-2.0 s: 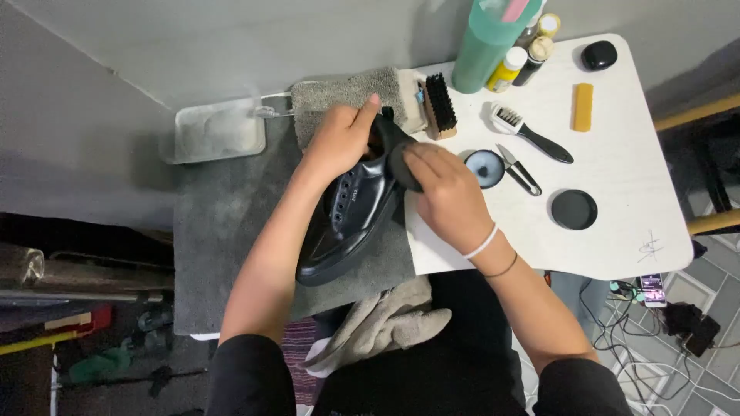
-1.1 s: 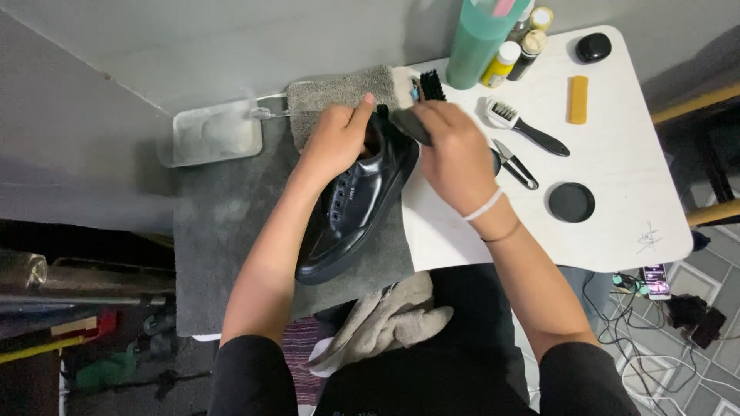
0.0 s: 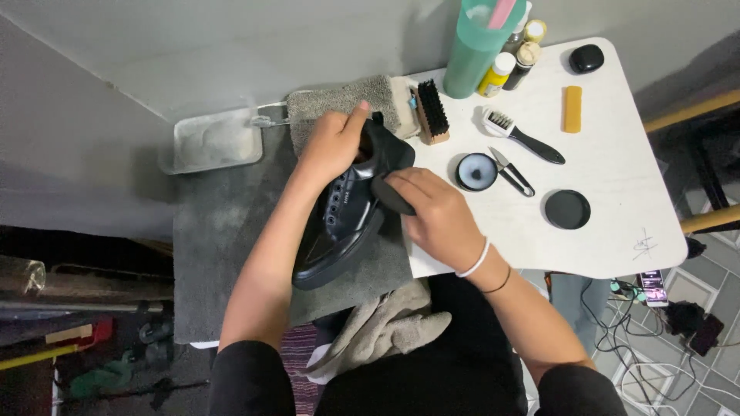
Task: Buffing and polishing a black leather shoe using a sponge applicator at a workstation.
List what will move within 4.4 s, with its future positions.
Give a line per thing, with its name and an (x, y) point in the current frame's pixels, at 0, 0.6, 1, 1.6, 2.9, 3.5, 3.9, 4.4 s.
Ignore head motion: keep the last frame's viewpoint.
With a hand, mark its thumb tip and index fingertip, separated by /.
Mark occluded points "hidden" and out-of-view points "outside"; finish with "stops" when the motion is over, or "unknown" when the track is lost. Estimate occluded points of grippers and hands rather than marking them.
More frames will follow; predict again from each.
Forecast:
round black sponge applicator: (392, 195) (395, 188) (380, 147) (394, 153) (380, 170) (363, 216) (355, 207) (368, 208)
left hand: (361, 108)/(362, 150) (358, 107)/(360, 154) (354, 103)/(356, 151) (361, 105)/(362, 153) (354, 102)/(357, 146) (360, 103)/(360, 153) (364, 106)/(366, 153) (367, 100)/(341, 142)
right hand: (402, 199)/(384, 183) (409, 195)/(389, 172) (394, 157)/(373, 134) (405, 165)/(389, 140) (394, 177)/(375, 152) (375, 228)/(358, 200) (370, 220)/(349, 190) (397, 219)/(362, 188)

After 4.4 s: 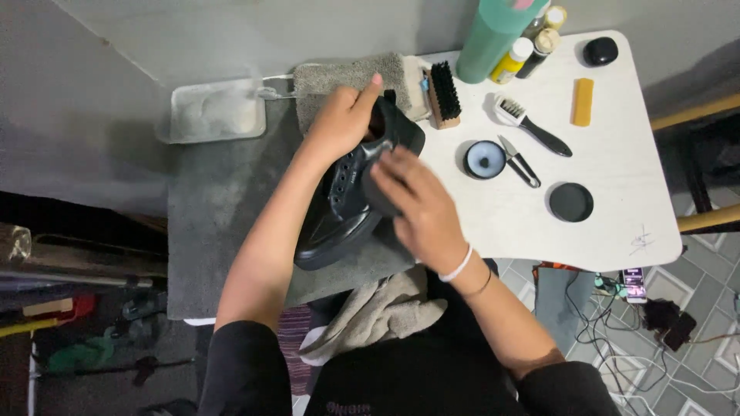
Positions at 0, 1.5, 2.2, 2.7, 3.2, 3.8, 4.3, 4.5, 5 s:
black leather shoe: (350, 188) (386, 155) (403, 152) (366, 150) (359, 170) (355, 170) (345, 169) (343, 163) (340, 163)
round black sponge applicator: (379, 188) (461, 211) (460, 217) (537, 185) (480, 166) (530, 150) (388, 190) (347, 221) (348, 219)
left hand: (382, 77)/(352, 120) (311, 122)/(332, 165) (380, 111)/(361, 149) (312, 162)/(305, 188) (306, 207)/(296, 236) (302, 216)/(311, 235) (289, 214)/(307, 228) (286, 216)/(304, 224) (287, 214)/(309, 222)
right hand: (407, 202)/(375, 167) (471, 205)/(454, 200) (470, 208)/(451, 206) (539, 182)/(536, 174) (489, 183)/(485, 162) (526, 138)/(515, 148) (388, 190)/(370, 168) (371, 252)/(334, 210) (370, 251)/(336, 207)

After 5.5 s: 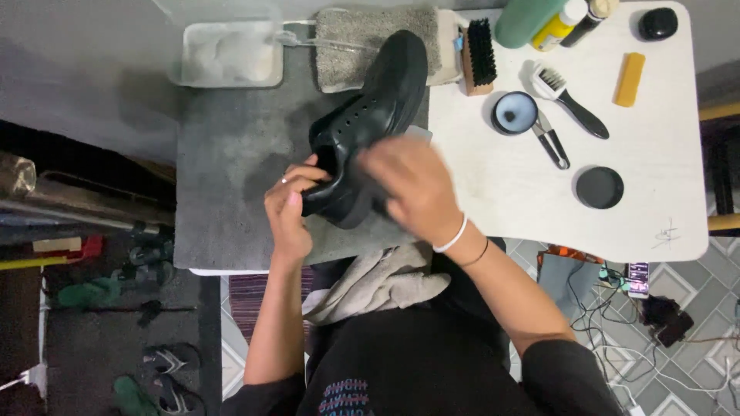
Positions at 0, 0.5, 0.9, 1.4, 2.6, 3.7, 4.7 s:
round black sponge applicator: (370, 183) (344, 223) (327, 226) (324, 226) (351, 209) (371, 157) (379, 105)
left hand: (292, 189)/(324, 198) (265, 212)/(326, 207) (251, 219)/(327, 203) (234, 222)/(334, 196) (255, 203)/(326, 202) (258, 213)/(322, 207) (280, 232)/(322, 209)
right hand: (383, 207)/(359, 155) (366, 255)/(327, 211) (322, 225)/(316, 220) (320, 224)/(314, 220) (374, 247)/(342, 199) (386, 160)/(358, 139) (400, 123)/(379, 90)

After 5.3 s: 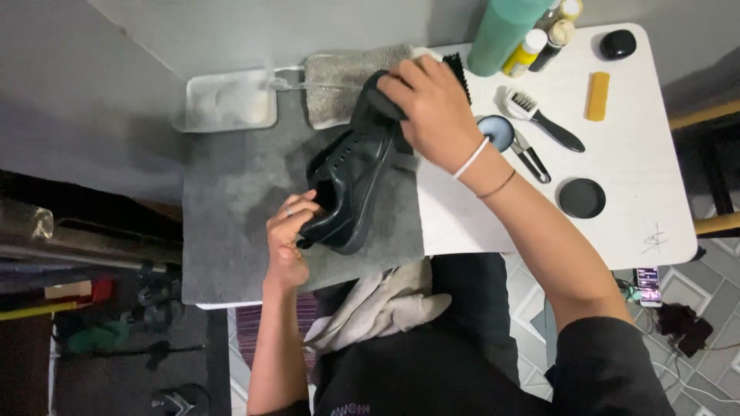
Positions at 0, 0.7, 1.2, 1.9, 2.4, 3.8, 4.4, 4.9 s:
black leather shoe: (356, 164) (375, 171) (383, 171) (384, 172) (390, 171) (374, 179) (376, 164) (357, 164)
round black sponge applicator: (386, 99) (396, 144) (412, 146) (418, 149) (447, 134) hidden (407, 139) (390, 141)
left hand: (282, 256)/(325, 227) (353, 279)/(350, 246) (368, 274)/(355, 246) (335, 235)/(339, 246) (371, 238)/(350, 248) (390, 219)/(382, 215) (366, 208)/(366, 207) (319, 194)/(336, 215)
right hand: (410, 110)/(383, 82) (417, 154)/(393, 137) (429, 155)/(406, 136) (426, 160)/(419, 136) (439, 129)/(443, 121) (398, 132)/(385, 144) (426, 155)/(405, 128) (398, 148)/(382, 118)

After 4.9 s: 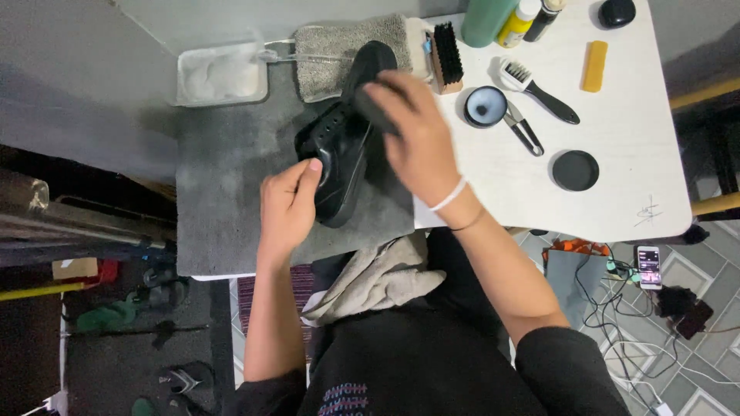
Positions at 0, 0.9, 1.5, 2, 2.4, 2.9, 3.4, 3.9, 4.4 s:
black leather shoe: (345, 136) (338, 131) (341, 131) (337, 129) (334, 128) (325, 138) (321, 142) (350, 138) (361, 102)
round black sponge applicator: (375, 110) (339, 219) (345, 187) (339, 184) (336, 200) (342, 140) (388, 155) (368, 249) (475, 116)
left hand: (307, 167)/(325, 188) (277, 171)/(315, 180) (277, 175)/(318, 189) (273, 176)/(314, 166) (270, 176)/(313, 169) (260, 180)/(308, 175) (256, 161)/(289, 160) (282, 170)/(314, 213) (307, 110)/(317, 161)
right hand: (383, 117)/(366, 85) (358, 219)/(320, 207) (363, 202)/(331, 164) (359, 211)/(323, 178) (362, 222)/(318, 191) (354, 152)/(340, 126) (390, 158)/(370, 133) (388, 241)/(341, 240) (487, 134)/(477, 108)

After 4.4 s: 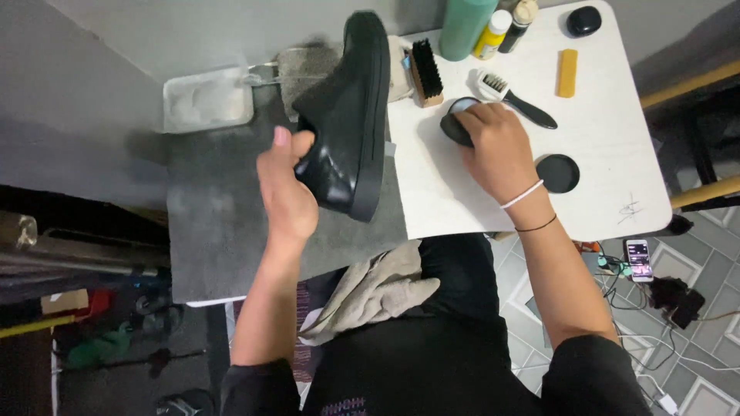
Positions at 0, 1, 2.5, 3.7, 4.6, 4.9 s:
black leather shoe: (345, 121) (338, 12) outside (355, 53) (349, 70) (350, 71)
round black sponge applicator: (457, 127) (505, 84) (381, 90) (440, 26) (343, 122) (334, 124)
left hand: (292, 132)/(304, 179) outside/(247, 53) (309, 46)/(282, 112) (318, 45)/(280, 98) (298, 88)/(294, 139) (298, 90)/(294, 140)
right hand: (470, 143)/(458, 119) (497, 81)/(503, 92) (375, 95)/(367, 89) (456, 17)/outside (367, 151)/(331, 117) (361, 157)/(322, 122)

